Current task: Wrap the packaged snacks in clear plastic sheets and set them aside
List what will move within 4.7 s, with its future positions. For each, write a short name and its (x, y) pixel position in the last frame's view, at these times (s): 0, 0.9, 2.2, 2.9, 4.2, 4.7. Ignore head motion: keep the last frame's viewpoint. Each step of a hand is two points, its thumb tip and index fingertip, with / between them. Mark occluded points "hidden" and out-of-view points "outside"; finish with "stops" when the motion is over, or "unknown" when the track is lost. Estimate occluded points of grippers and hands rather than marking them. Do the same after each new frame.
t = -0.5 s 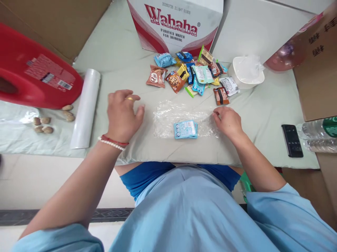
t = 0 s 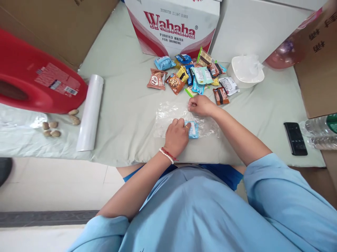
light blue snack packet: (191, 130) (189, 129) (179, 129) (186, 126) (182, 129) (181, 128)
clear plastic sheet: (188, 119) (186, 124) (183, 129) (193, 127) (183, 128) (182, 127)
left hand: (187, 127)/(189, 126) (181, 128)/(184, 123) (140, 114)/(151, 117) (183, 128)/(184, 126) (183, 132)/(183, 127) (181, 131)/(173, 125)
right hand: (189, 109)/(188, 108) (195, 114)/(194, 110) (185, 145)/(178, 136) (191, 145)/(182, 140) (190, 128)/(183, 127) (188, 130)/(183, 127)

